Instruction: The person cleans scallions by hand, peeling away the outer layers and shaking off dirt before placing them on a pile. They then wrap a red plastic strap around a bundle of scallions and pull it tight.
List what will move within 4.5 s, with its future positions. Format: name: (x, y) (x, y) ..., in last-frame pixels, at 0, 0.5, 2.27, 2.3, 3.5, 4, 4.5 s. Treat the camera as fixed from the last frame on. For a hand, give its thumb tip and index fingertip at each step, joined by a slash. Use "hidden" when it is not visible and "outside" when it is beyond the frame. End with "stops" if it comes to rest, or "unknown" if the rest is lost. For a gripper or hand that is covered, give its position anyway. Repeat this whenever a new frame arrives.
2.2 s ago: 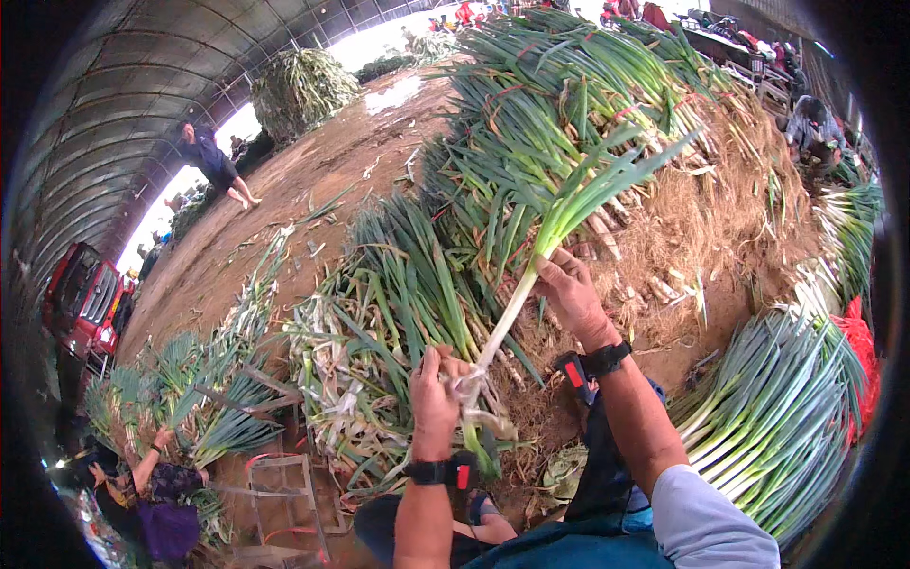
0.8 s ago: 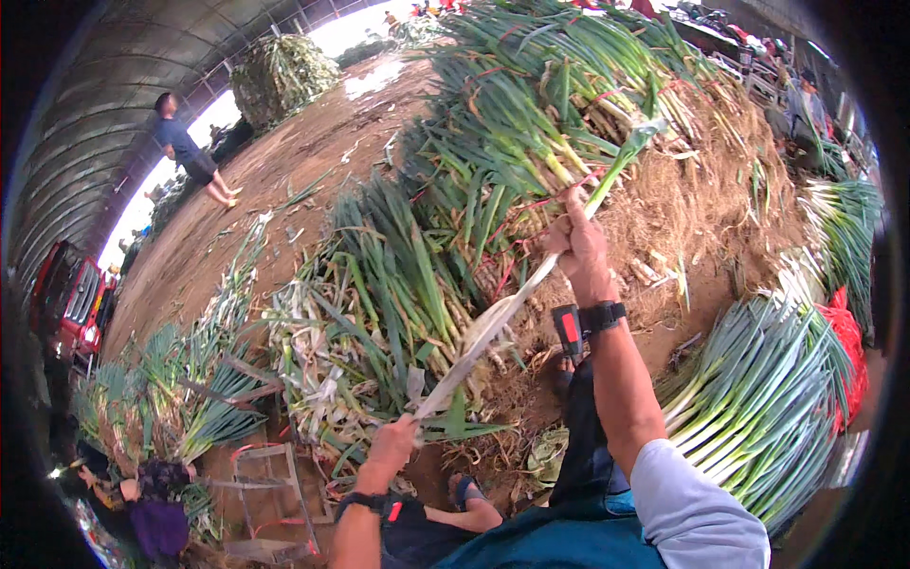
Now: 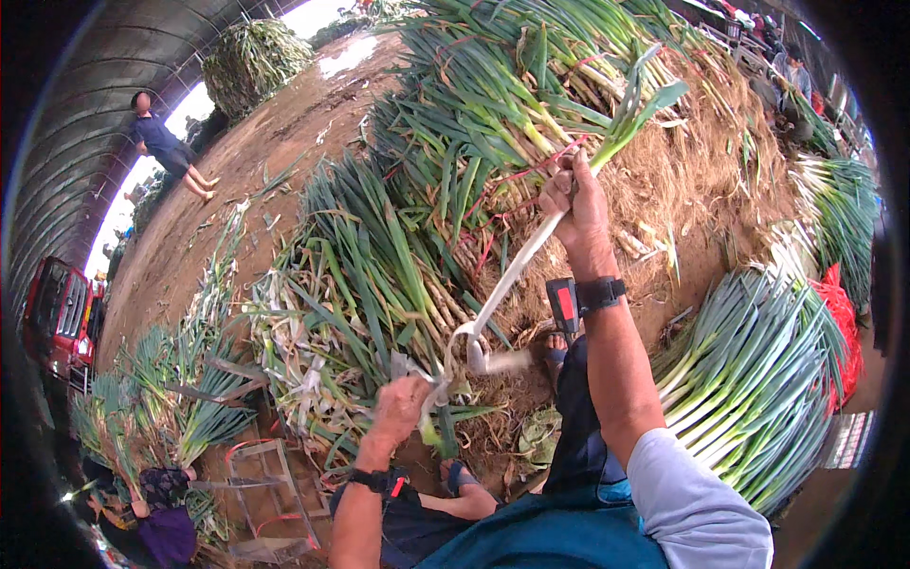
scallion with slender white stalk: (564, 209) (544, 242) (785, 481) (776, 491) hidden hidden hidden
leafy scallion with dirty outer skin: hidden hidden hidden hidden hidden (583, 163) (450, 287)
left hand: (429, 384)/(420, 369) (523, 325)/(513, 313) (479, 383)/(474, 358) (482, 384)/(476, 359) (450, 420)/(441, 396) (388, 423)/(389, 415) (374, 439)/(381, 432)
right hand: (583, 154)/(566, 162) (534, 216)/(525, 228) (793, 466)/(790, 469) (781, 480)/(778, 484) (851, 271)/(846, 271) (574, 186)/(570, 186) (489, 334)/(494, 337)

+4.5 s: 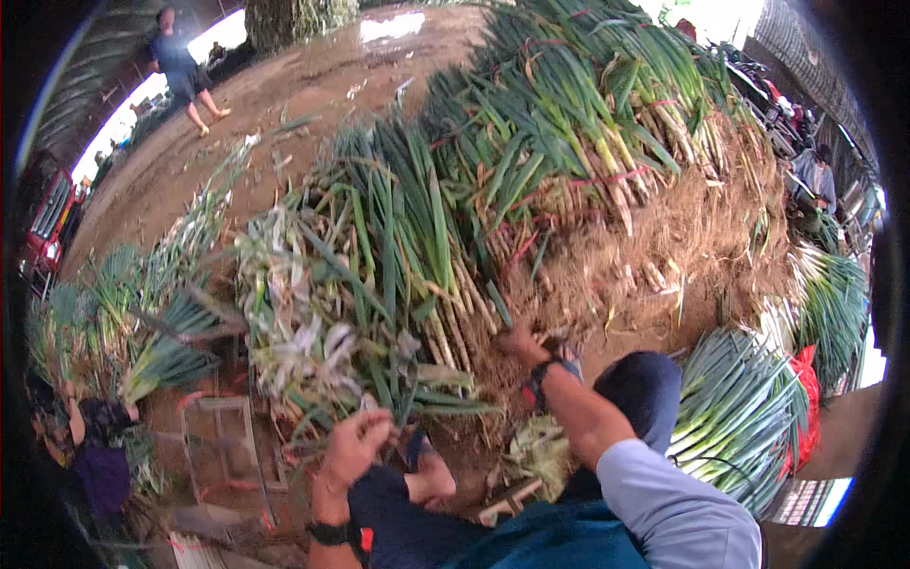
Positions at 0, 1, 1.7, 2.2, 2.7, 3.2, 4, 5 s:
leafy scallion with dirty outer skin: (462, 282) (473, 261) (446, 253) (457, 229) (473, 215) (462, 208) (454, 215) (478, 210)
left hand: (382, 430)/(387, 423) (393, 443)/(391, 429) (372, 454)/(369, 441) (387, 449)/(385, 438) (369, 420)/(366, 408) (362, 437)/(362, 427) (340, 427)/(348, 418) (339, 410)/(348, 402)
right hand: (493, 337)/(495, 341) (499, 334)/(503, 329) (483, 320)/(482, 308) (499, 290)/(494, 284) (504, 263)/(507, 259) (516, 237)/(507, 239) (500, 283)/(491, 267) (519, 284)/(513, 270)

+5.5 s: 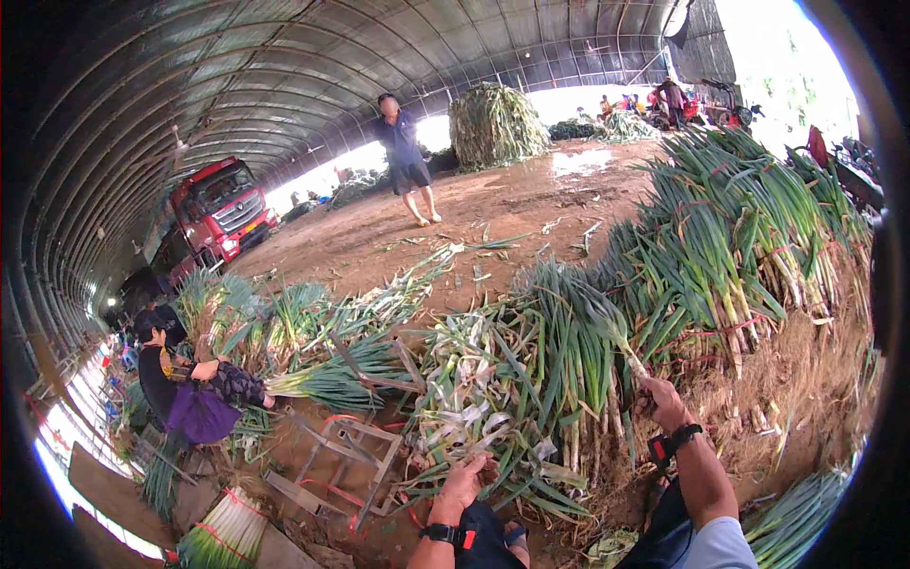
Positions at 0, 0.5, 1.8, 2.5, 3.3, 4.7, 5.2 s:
leafy scallion with dirty outer skin: (620, 339) (614, 335) (602, 305) (643, 347) (630, 347) (627, 360) (616, 362)
handful of scallion peelings: hidden hidden hidden (457, 500) (494, 503) (445, 451) (447, 455)
left hand: (481, 456)/(490, 454) (479, 455)/(489, 454) (416, 526)/(420, 531) (462, 507)/(456, 510) (545, 487)/(515, 474) (450, 447)/(446, 455) (483, 520)/(483, 524)
right hand: (645, 396)/(640, 384) (636, 405)/(634, 384) (668, 352)/(661, 350) (705, 396)/(693, 403) (691, 406)/(682, 414) (680, 412)/(674, 419) (667, 418)/(661, 429)

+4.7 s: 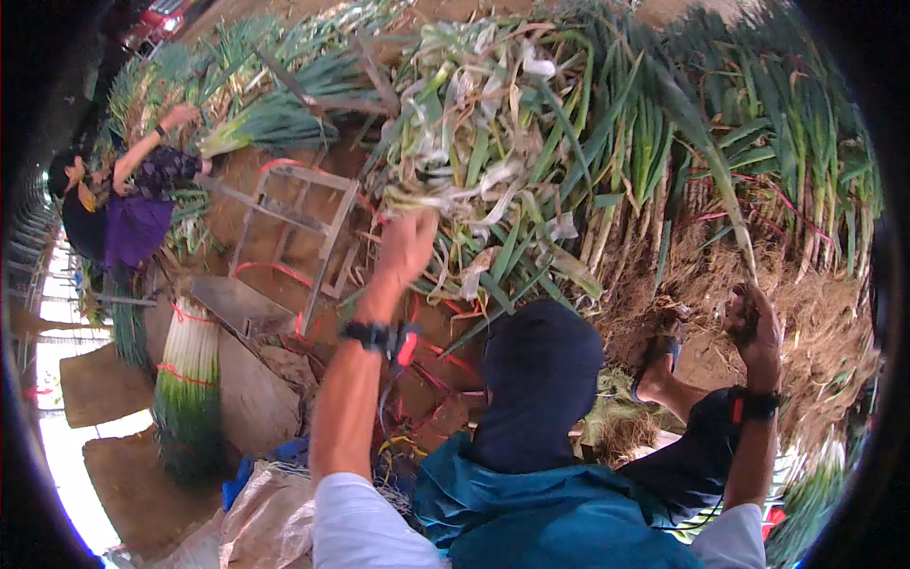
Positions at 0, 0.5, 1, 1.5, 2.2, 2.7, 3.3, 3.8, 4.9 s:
leafy scallion with dirty outer skin: (715, 168) (706, 165) (707, 157) (720, 167) (719, 149) (721, 139) (732, 154) (703, 155) (632, 179)
red plastic strap: (419, 320) (414, 320) (456, 195) (490, 30) (465, 124) (193, 211) (286, 253) (276, 254) (321, 183)
left hand: (433, 212)/(425, 221) (460, 306)/(460, 311) (481, 173)/(480, 174) outside (422, 108)/(413, 112) (183, 232)/(194, 238) (250, 226)/(260, 226) (161, 176)/(186, 139) (312, 187)/(322, 183)
right hand: (754, 285)/(742, 287) (744, 287)/(728, 291) (746, 274)/(736, 281) (724, 293)/(725, 274) (774, 247)/(770, 223) (791, 244)/(784, 233) (798, 231)/(794, 218) (745, 253)/(740, 246) (588, 194)/(585, 182)

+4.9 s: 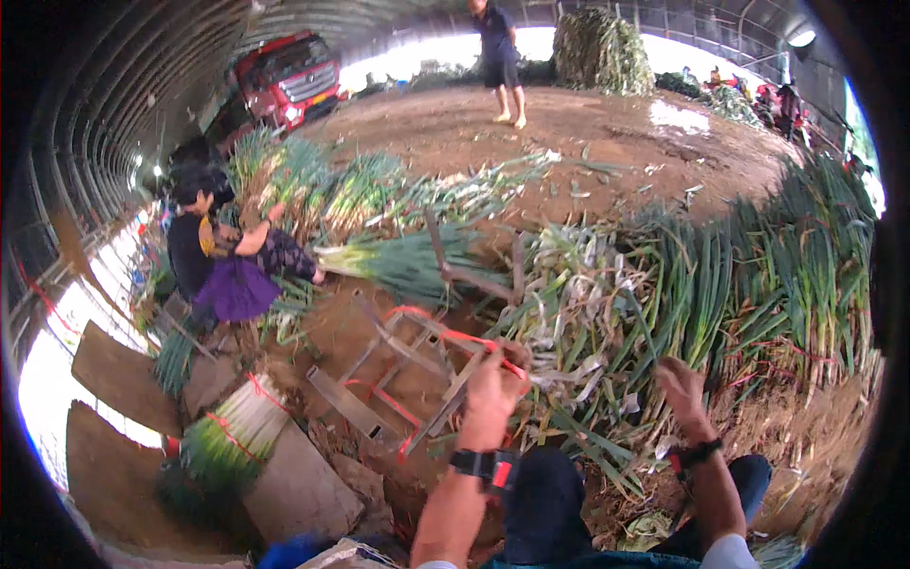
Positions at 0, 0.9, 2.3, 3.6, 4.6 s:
red plastic strap: (476, 341) (559, 416) (430, 396) (414, 391) (414, 391)
red plastic strap: hidden hidden hidden (465, 498) (638, 410)
left hand: (494, 344)/(504, 344) (466, 390)/(473, 397) (451, 402)/(455, 402) (441, 469)/(436, 470) (567, 436)/(569, 428)
right hand: (662, 371)/(659, 364) (747, 431)/(745, 427) (464, 408)/(458, 401) (664, 479)/(664, 478) (748, 324)/(746, 318)

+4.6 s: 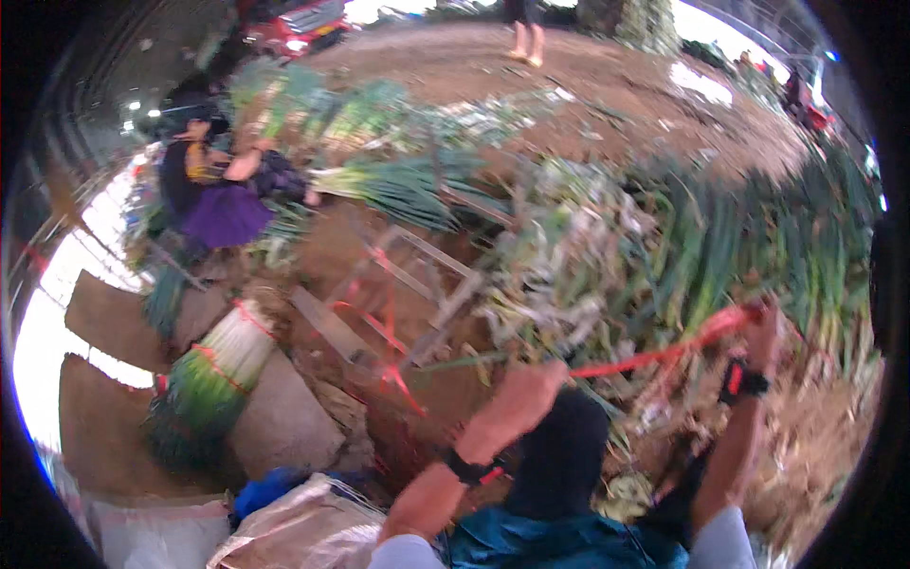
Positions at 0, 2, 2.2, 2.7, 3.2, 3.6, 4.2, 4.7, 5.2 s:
leafy scallion with dirty outer skin: (682, 292) (682, 292) (682, 292) (692, 348) (748, 309) (731, 306) (719, 315) (735, 292) (790, 333)
red plastic strap: (640, 360) (378, 358) (415, 352) (397, 335) stops
outer scallion leaf: hidden hidden hidden hidden hidden hidden (721, 352) (748, 302) (744, 324)
left hand: (563, 377)/(566, 368) (400, 365)/(401, 364) (445, 378)/(437, 368) (446, 435)/(442, 431) (667, 337)/(662, 321) (735, 345)/(730, 338) (695, 355)/(693, 349) (708, 341)/(708, 342) (679, 329)/(680, 336)
right hand: (758, 295)/(757, 289) (735, 374)/(734, 373) (749, 376)/(745, 375) (654, 384)/(658, 390) (727, 347)/(724, 347) (708, 398)/(704, 378) (692, 349)/(696, 334) (754, 334)/(743, 321) (790, 316)/(782, 317)

